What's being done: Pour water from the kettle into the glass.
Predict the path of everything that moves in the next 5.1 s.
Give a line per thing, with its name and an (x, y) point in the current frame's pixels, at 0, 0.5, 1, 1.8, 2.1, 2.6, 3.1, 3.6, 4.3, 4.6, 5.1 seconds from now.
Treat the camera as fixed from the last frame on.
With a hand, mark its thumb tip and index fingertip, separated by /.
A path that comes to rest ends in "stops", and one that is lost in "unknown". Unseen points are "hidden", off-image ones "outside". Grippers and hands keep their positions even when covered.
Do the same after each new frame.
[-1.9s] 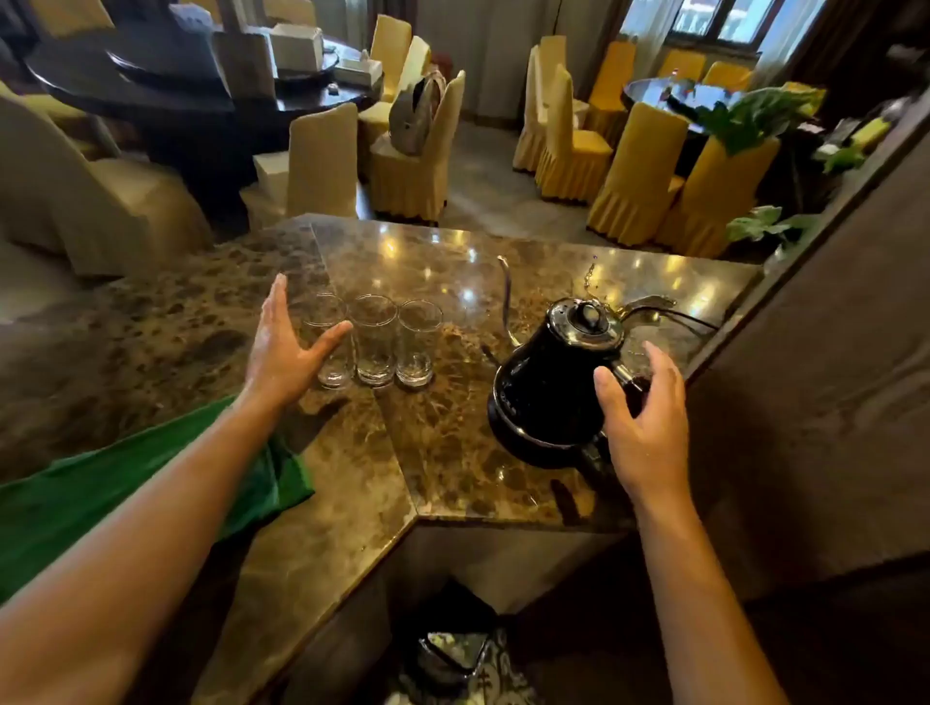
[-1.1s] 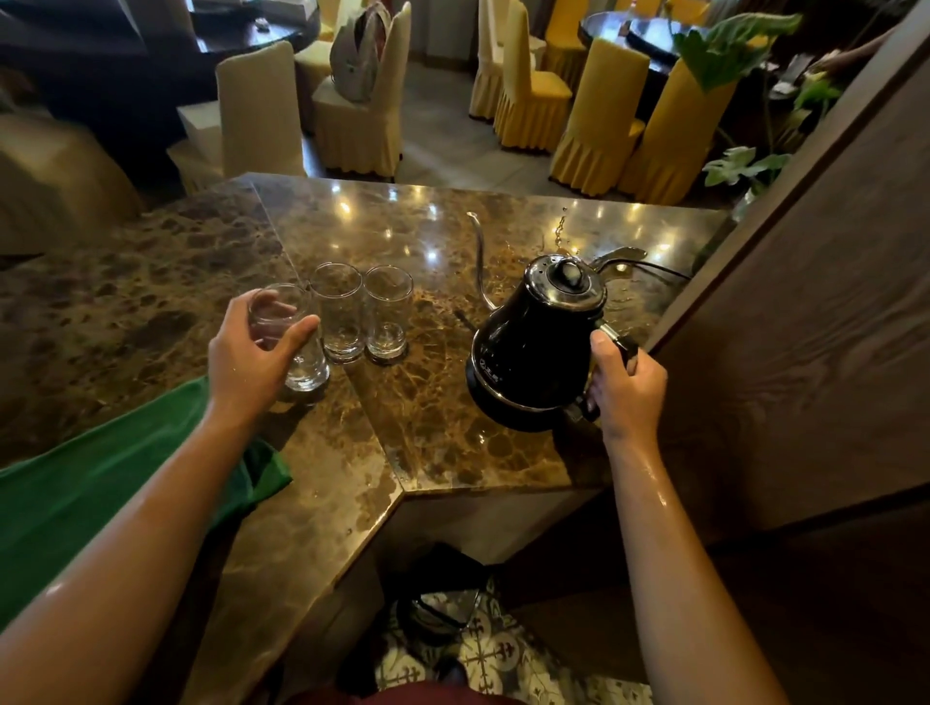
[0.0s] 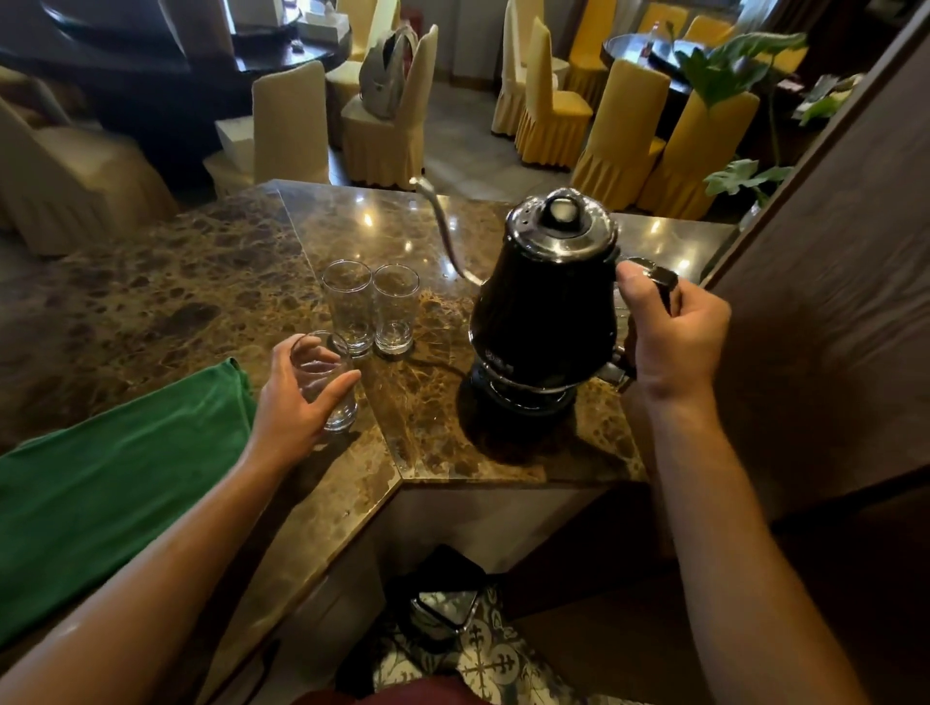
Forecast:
black gooseneck kettle: (546, 302) (510, 391) (496, 385) (486, 383) (481, 382) (476, 382) (486, 413) (480, 420) (498, 384) (489, 380) (496, 382)
clear drinking glass: (327, 382) (326, 387) (325, 391) (325, 391) (323, 392) (325, 392) (324, 393) (322, 384) (280, 301) stops
left hand: (355, 377)/(319, 340) (352, 387)/(330, 344) (350, 423)/(332, 391) (353, 405)/(331, 356) (353, 405)/(331, 356) (352, 407)/(330, 358) (353, 405)/(331, 356) (354, 395)/(325, 354) (312, 306)/(274, 275) (312, 312)/(277, 282) (304, 329)/(229, 270)
right hand: (620, 265)/(640, 316) (550, 324)/(579, 368) (520, 316)/(567, 358) (493, 316)/(556, 357) (486, 317)/(548, 356) (474, 322)/(531, 359) (516, 359)/(555, 406) (525, 368)/(543, 411) (570, 357)/(562, 382) (565, 353)/(552, 371) (569, 353)/(562, 386)

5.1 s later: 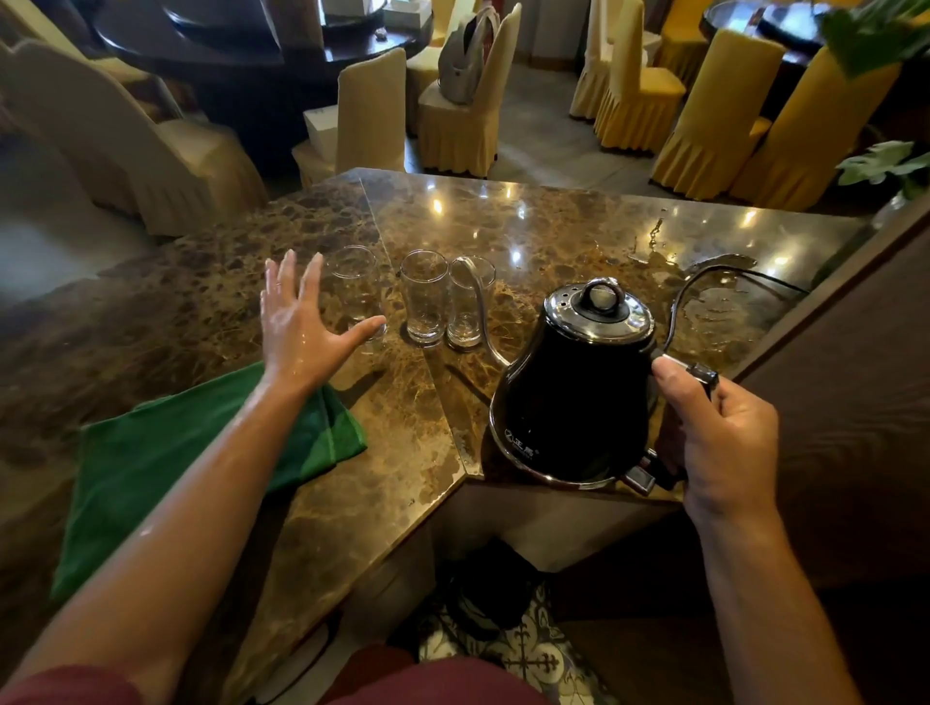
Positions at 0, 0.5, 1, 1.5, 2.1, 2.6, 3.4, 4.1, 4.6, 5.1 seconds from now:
black gooseneck kettle: (578, 388) (601, 410) (614, 423) (612, 414) (607, 411) (604, 415) (599, 427) (597, 422) (597, 411) (603, 396)
clear drinking glass: (424, 297) (424, 297) (424, 297) (424, 299) (422, 305) (413, 350) (419, 371) stops
left hand: (381, 318)/(315, 257) (437, 341)/(362, 286) (441, 297)/(381, 272) (447, 277)/(404, 253) (441, 289)/(406, 259) (436, 339)/(406, 293) (441, 378)/(416, 322) stops
right hand: (666, 364)/(652, 398) (699, 387)/(679, 422) (707, 402)/(707, 447) (693, 397)/(704, 434) (699, 390)/(688, 433) (684, 391)/(689, 436) (669, 377)/(696, 434) (622, 370)/(664, 423) (606, 359)/(649, 407) (579, 330)/(667, 379)

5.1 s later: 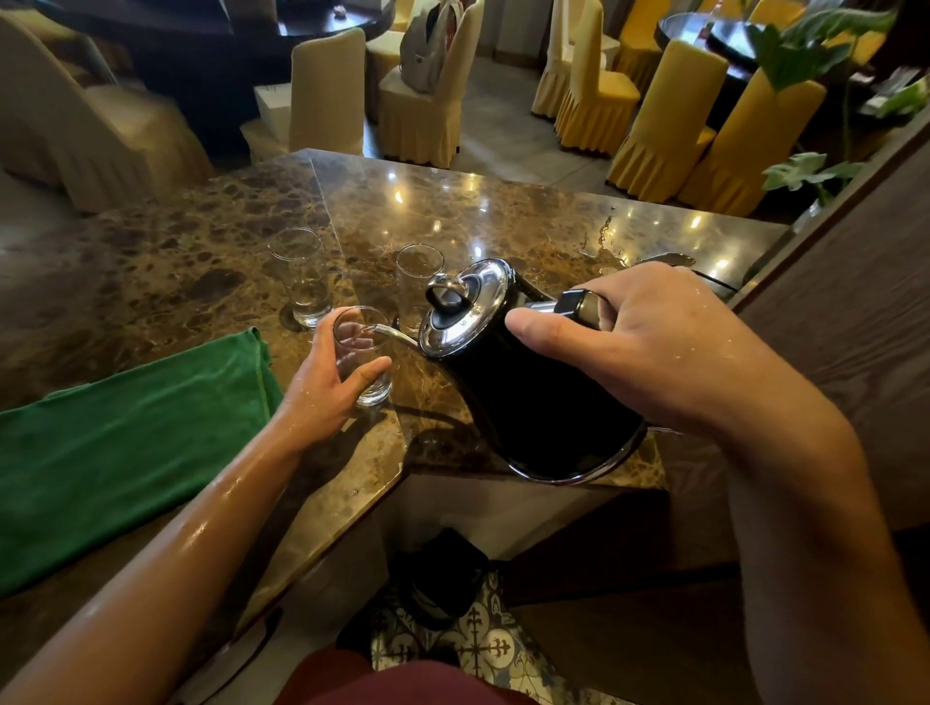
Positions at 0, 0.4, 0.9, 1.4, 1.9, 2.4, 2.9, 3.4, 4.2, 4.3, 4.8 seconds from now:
black gooseneck kettle: (535, 378) (530, 379) (532, 391) (525, 418) (528, 438) (563, 432) (538, 431) (534, 425) (555, 429) (557, 430) (572, 431)
clear drinking glass: (363, 356) (362, 355) (362, 358) (361, 357) (363, 359) (363, 299) (369, 284) stops
left hand: (386, 366)/(364, 313) (384, 364)/(364, 313) (386, 364)/(361, 313) (386, 362)/(359, 314) (386, 364)/(359, 314) (387, 296)/(350, 251) (392, 282)/(350, 239) (386, 282)/(335, 252) (448, 323)/(386, 264) (452, 318)/(385, 264) (462, 293)/(390, 255)
right hand: (513, 313)/(594, 362) (513, 318)/(600, 365) (538, 332)/(617, 391) (572, 357)/(626, 434) (602, 414)/(609, 465) (639, 428)/(653, 487) (616, 424)/(627, 478) (610, 417)/(617, 472) (635, 423)/(649, 485) (635, 426)/(648, 489) (649, 428)/(658, 491)

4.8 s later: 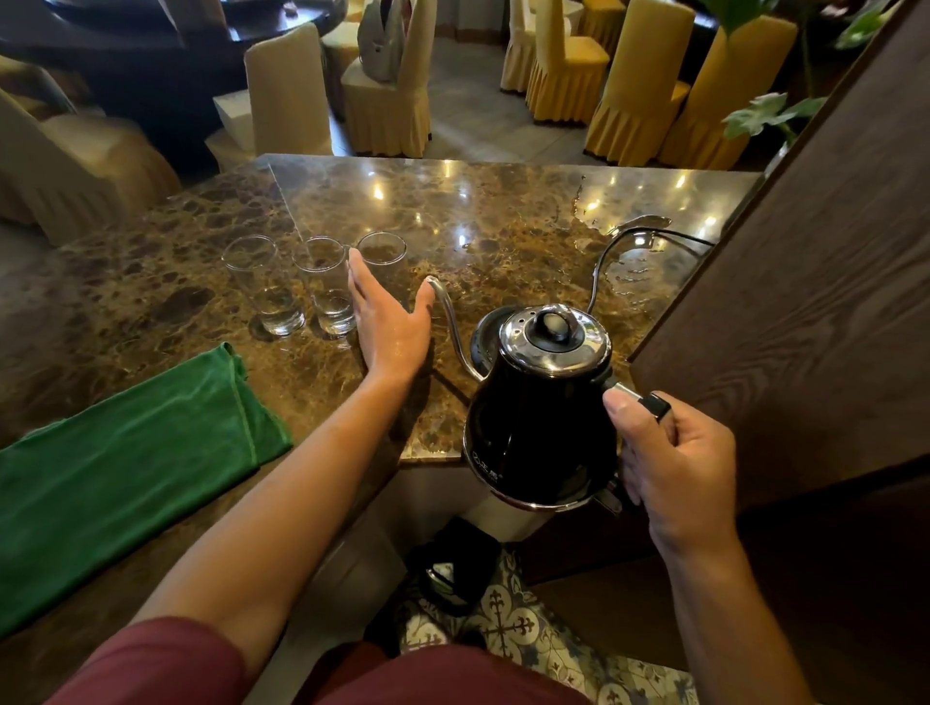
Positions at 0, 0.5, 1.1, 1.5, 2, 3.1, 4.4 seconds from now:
black gooseneck kettle: (542, 410) (541, 410) (540, 410) (528, 401) (524, 393) (509, 392) (483, 385)
clear drinking glass: (384, 276) (396, 269) (377, 316) (386, 357) (375, 354) (366, 350) (366, 350)
left hand: (428, 283)/(350, 252) (430, 249)/(370, 231) (408, 299)/(363, 266) (415, 351)/(381, 309) (406, 361)/(378, 312) (393, 355)/(371, 309) (393, 356)/(371, 310)
right hand: (616, 398)/(635, 459) (611, 395)/(632, 453) (616, 393)/(632, 450) (610, 380)/(636, 438) (596, 368)/(633, 427) (535, 340)/(598, 392) (456, 351)/(527, 389)

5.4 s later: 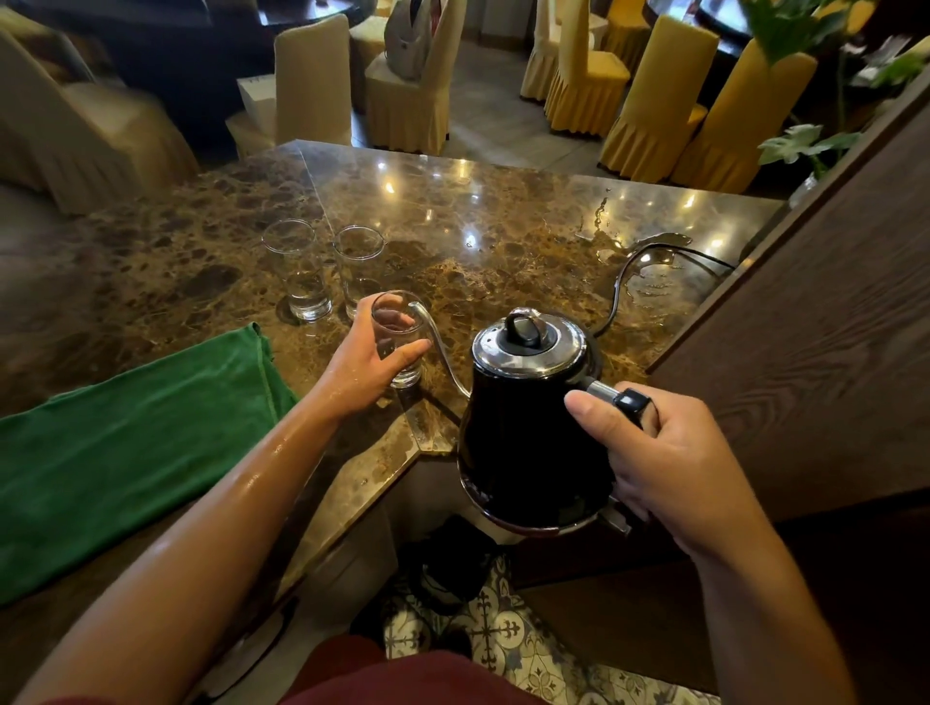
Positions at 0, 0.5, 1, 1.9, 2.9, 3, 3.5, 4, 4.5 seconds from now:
black gooseneck kettle: (535, 423) (548, 411) (566, 396) (583, 303) (567, 306) (581, 309) (574, 304) (573, 312) (576, 304)
clear drinking glass: (400, 339) (407, 327) (427, 283) stops
left hand: (423, 347)/(401, 303) (432, 324)/(402, 286) (458, 276)/(420, 246) stops
right hand: (578, 397)/(615, 448) (661, 380)/(650, 446) (679, 368)/(667, 431) (656, 271)/(641, 315) (638, 284)/(621, 328) (651, 289)/(639, 334) (657, 284)/(646, 326) (655, 297)/(635, 336) (648, 280)/(627, 321)

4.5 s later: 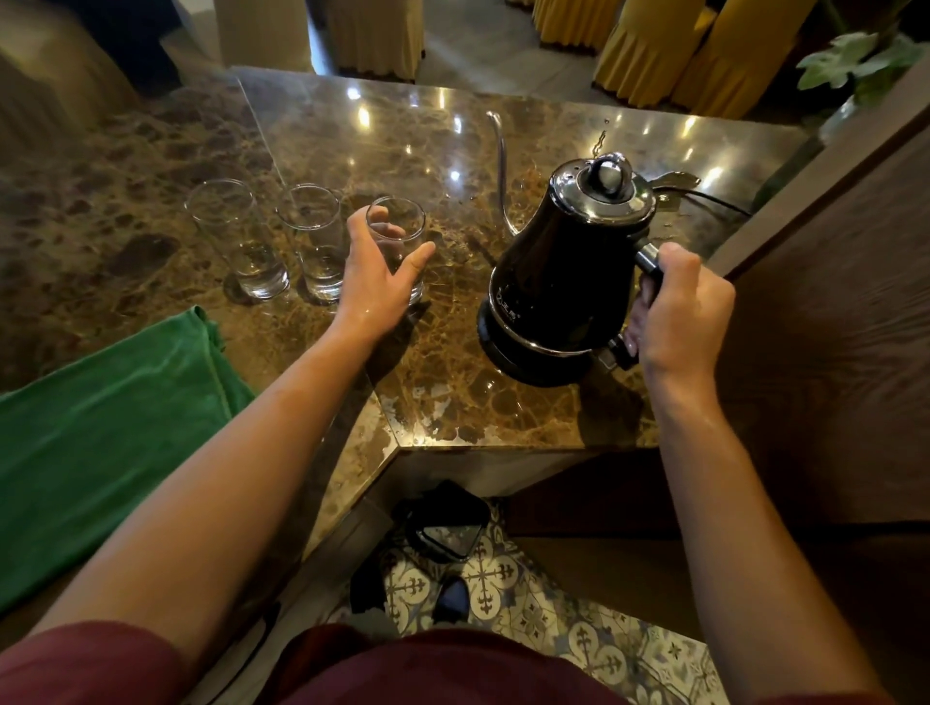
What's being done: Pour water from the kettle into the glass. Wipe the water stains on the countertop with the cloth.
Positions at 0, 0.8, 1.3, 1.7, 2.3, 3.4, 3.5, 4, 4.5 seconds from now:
black gooseneck kettle: (571, 265) (553, 273) (558, 278) (556, 278) (548, 307) stops
green cloth: (109, 436) (109, 436) (109, 436) (109, 436) (109, 436) (109, 436) (109, 436) (104, 449) (74, 489)
left hand: (430, 249)/(385, 211) (429, 252)/(387, 213) (429, 253)/(386, 213) (431, 262)/(379, 224) (262, 352)/(254, 334) outside outside (3, 482)/outside outside
right hand: (661, 250)/(634, 300) (639, 266)/(614, 311) (649, 281)/(629, 326) (640, 280)/(646, 276) (460, 364)/(447, 338) (117, 414)/(144, 348) (123, 415)/(150, 349) (120, 413)/(151, 350) (103, 425)/(131, 405)

